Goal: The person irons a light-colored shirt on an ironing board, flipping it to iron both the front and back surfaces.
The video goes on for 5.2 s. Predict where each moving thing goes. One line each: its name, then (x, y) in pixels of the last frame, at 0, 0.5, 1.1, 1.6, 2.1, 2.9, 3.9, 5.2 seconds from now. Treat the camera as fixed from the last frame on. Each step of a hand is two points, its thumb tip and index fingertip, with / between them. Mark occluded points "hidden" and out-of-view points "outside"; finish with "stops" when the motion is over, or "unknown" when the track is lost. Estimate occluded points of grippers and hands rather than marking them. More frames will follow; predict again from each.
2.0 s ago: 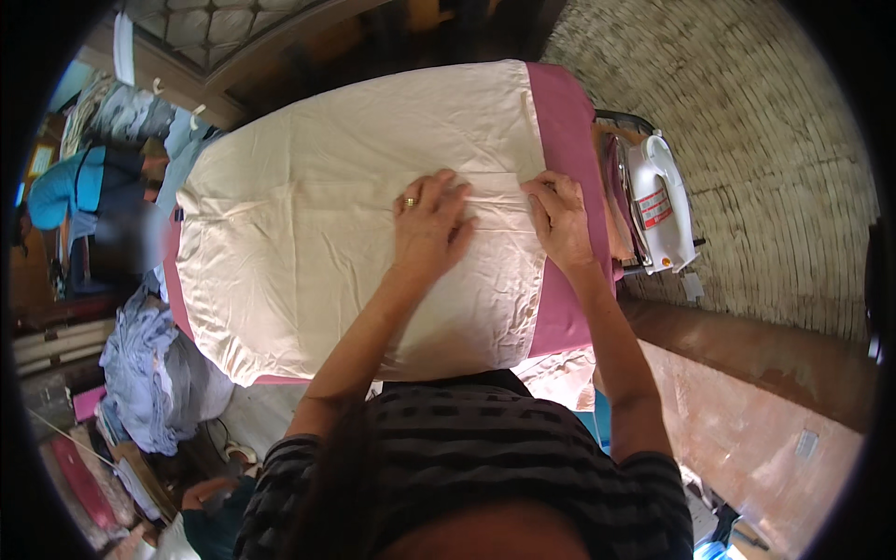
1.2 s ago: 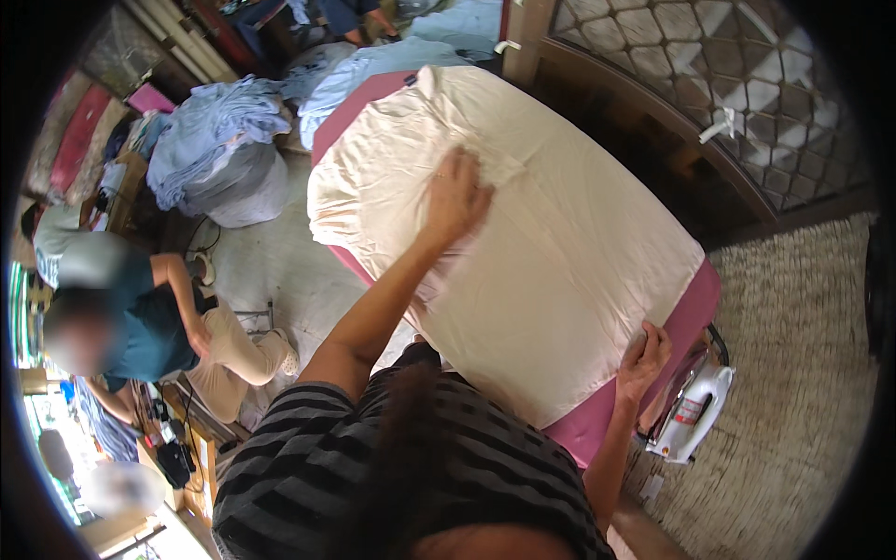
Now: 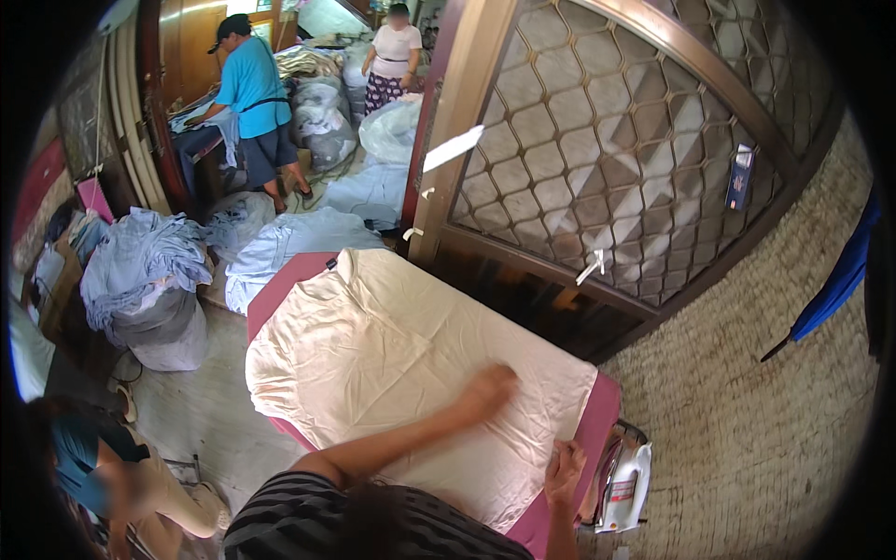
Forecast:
cream henley shirt: (420, 371) (438, 379) (441, 402) (441, 402) (441, 402) (441, 402) (441, 402) (414, 396)
white clothes iron: (622, 487) (622, 487) (624, 489) (573, 508) (563, 466) (547, 466) (525, 404) (515, 416)
left hand: (506, 393)/(508, 383) (529, 449)/(544, 430) (523, 456)/(541, 435) (529, 453)/(542, 425) (473, 408)/(480, 377) (466, 408)/(473, 369) (449, 403)/(445, 350) (391, 333)/(388, 331)
right hand: (557, 455)/(559, 445) (566, 450)/(564, 435) (638, 467)/(638, 475) (594, 485)/(602, 492) (576, 440)/(590, 443) (547, 455)/(566, 447) (516, 394)/(533, 386) (513, 400)/(532, 395)

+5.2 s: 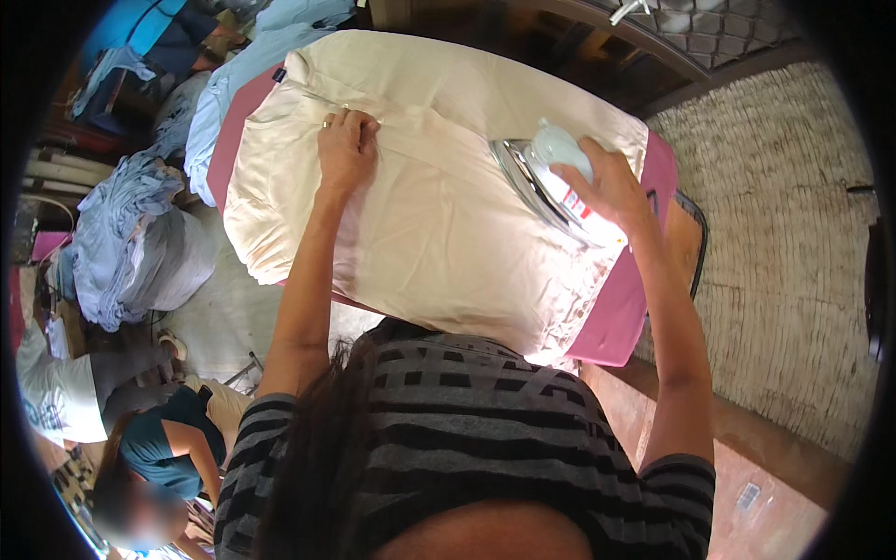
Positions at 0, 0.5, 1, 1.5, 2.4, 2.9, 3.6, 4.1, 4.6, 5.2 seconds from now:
white clothes iron: (560, 189) (565, 174) (555, 206) (556, 182) (545, 211) (555, 182) (593, 214) (606, 274) (628, 240) (604, 219)
left hand: (375, 126)/(370, 125) (481, 185)/(486, 175) (469, 182)/(468, 173) (453, 180)/(465, 172) (442, 150)/(445, 115) (436, 144)/(442, 110) (529, 192)/(537, 153) (535, 213)/(547, 168) (533, 213)/(548, 166) (486, 183)/(481, 137)
right hand: (555, 168)/(576, 160) (560, 163)/(579, 153) (551, 167)/(575, 180) (564, 156)/(582, 159) (548, 190)/(573, 194) (546, 149)/(571, 152) (609, 188)/(625, 192) (636, 262)/(647, 266) (653, 214)/(662, 223) (617, 221)/(630, 214)

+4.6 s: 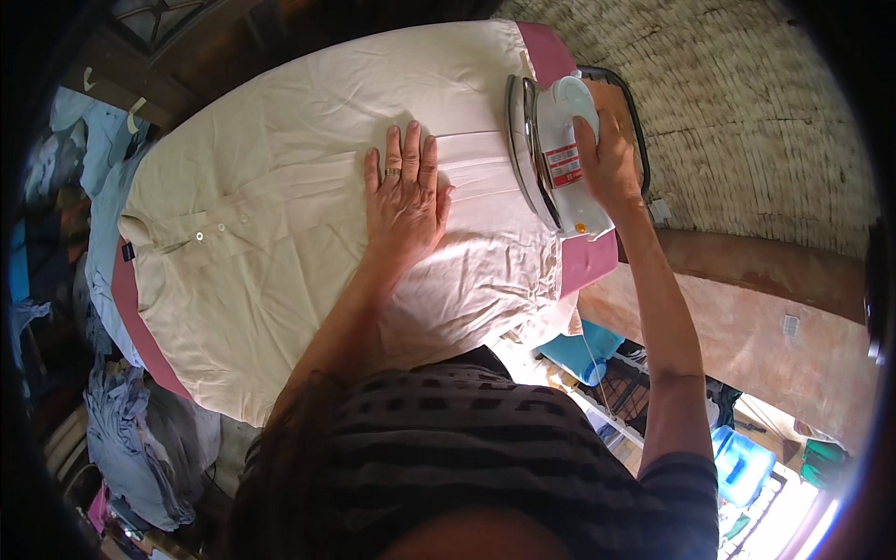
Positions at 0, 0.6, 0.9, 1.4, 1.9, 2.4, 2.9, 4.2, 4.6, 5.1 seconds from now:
cream henley shirt: (322, 210) (322, 210) (322, 210) (322, 210) (336, 221) (336, 223) (332, 222) (340, 223) (338, 215) (338, 215)
white clothes iron: (560, 158) (524, 158) (488, 170) (461, 181) (443, 176) (430, 169) (341, 160) (273, 166) (425, 184) (312, 212)
left hand: (447, 189)/(432, 136) (381, 198)/(345, 158) (348, 204)/(302, 178) (187, 280)/(160, 281) (152, 272)/(147, 284) (155, 231)/(159, 239) (153, 232)/(156, 238) (177, 227)/(163, 233) (189, 245)/(183, 250) (182, 245)/(180, 252)
right hand: (572, 118)/(586, 119) (541, 153)/(550, 135) (504, 162)/(506, 137) (470, 161)/(470, 141) (459, 160)/(461, 139) (453, 155)/(447, 134) (344, 137)/(350, 115) (248, 155)/(258, 125) (419, 163)/(423, 136) (304, 197)/(315, 169)

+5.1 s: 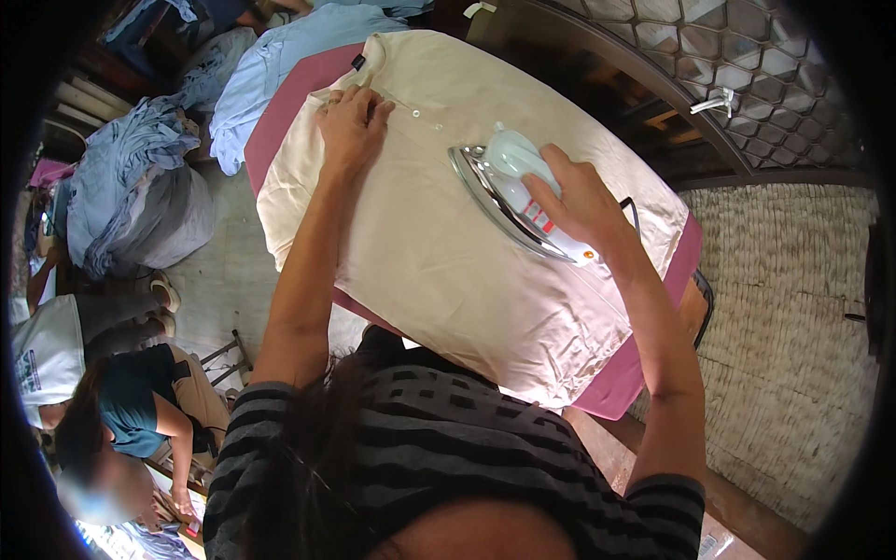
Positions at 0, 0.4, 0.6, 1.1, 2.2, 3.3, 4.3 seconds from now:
white clothes iron: (521, 196) (513, 191) (527, 202) (542, 218) (619, 322) (653, 328) (554, 211)
left hand: (391, 105)/(380, 106) (395, 108)/(385, 110) (393, 108)/(383, 110) (392, 110)/(383, 112) (518, 200)/(520, 152) (567, 263)/(578, 219) (389, 186)/(369, 149)
right hand: (532, 183)/(548, 177) (524, 183)/(540, 176) (537, 192)/(553, 184) (554, 203)/(568, 198) (630, 319)/(644, 308) (676, 310)/(680, 306) (565, 186)/(576, 184)

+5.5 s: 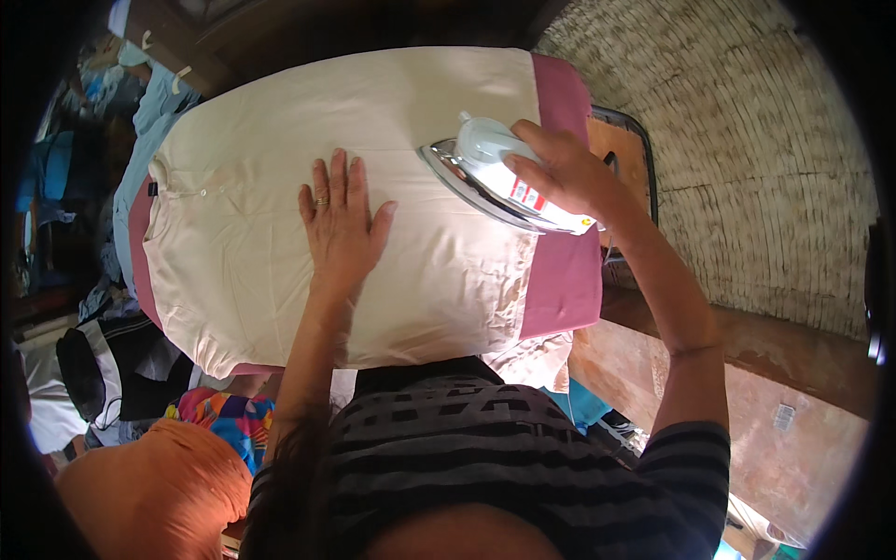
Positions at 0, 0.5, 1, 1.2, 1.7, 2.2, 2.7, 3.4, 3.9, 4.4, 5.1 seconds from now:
cream henley shirt: (343, 203) (343, 203) (355, 180) (330, 192) (341, 206) (364, 209) (357, 205) (340, 219) (328, 203) (351, 201) (363, 208)
white clothes iron: (504, 178) (649, 207) (650, 195) (642, 191) stops
left hand: (384, 204)/(355, 161) (485, 177)/(495, 161) (528, 172)/(541, 164) (520, 160)/(533, 158) (545, 172)/(538, 167) (591, 210)/(594, 204) (299, 221)/(286, 198) (191, 292)/(174, 288) (172, 273)/(168, 266) (196, 311)/(177, 300) (360, 259)/(332, 216)
right hand: (506, 162)/(512, 150) (661, 166)/(662, 186) (652, 169)/(664, 161) (597, 212)/(621, 187) (526, 238)/(541, 230) (589, 275)/(591, 270) (485, 161)/(483, 149) (180, 157)/(185, 150) (209, 273)/(194, 276) (203, 276)/(184, 276) (596, 217)/(599, 199)

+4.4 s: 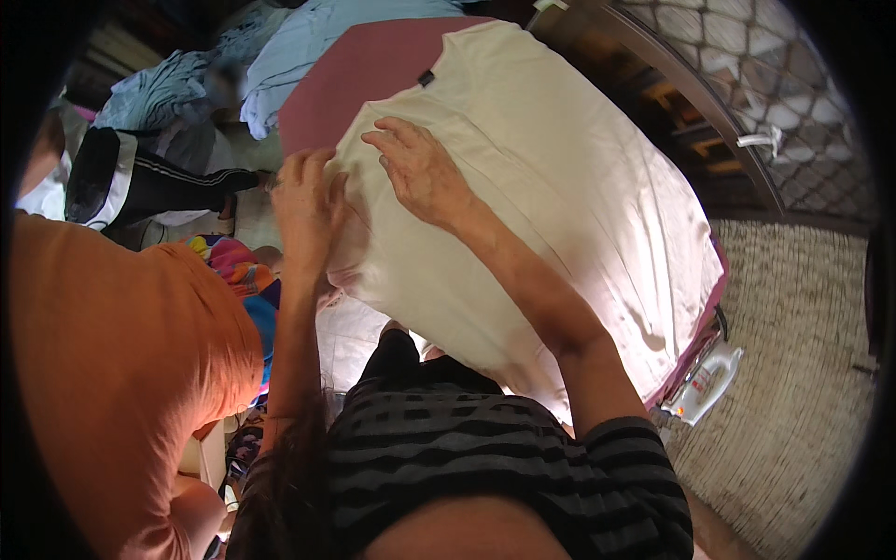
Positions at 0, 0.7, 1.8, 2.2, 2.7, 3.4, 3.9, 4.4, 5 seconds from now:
cream henley shirt: (525, 217) (526, 230) (526, 230) (526, 230) (526, 230) (513, 213) (508, 196) (508, 192) (480, 194)
white clothes iron: (707, 384) (707, 384) (707, 384) (705, 374) (701, 396) (593, 135) (538, 73) (551, 83) (505, 56)
left hand: (343, 182)/(334, 152) (538, 283)/(551, 236) (569, 360)/(609, 331) (587, 368)/(617, 330) (555, 276)/(570, 235) (464, 41)/(447, 42) (447, 32)/(444, 30) (457, 38)/(445, 37) (385, 121)/(367, 96)
right hand: (393, 164)/(377, 144) (673, 373)/(683, 364) (691, 332)/(703, 324) (690, 389)/(710, 389) (718, 381)/(712, 382) (601, 121)/(614, 126) (550, 60)/(571, 69) (567, 76)/(582, 83) (511, 37)/(531, 43)

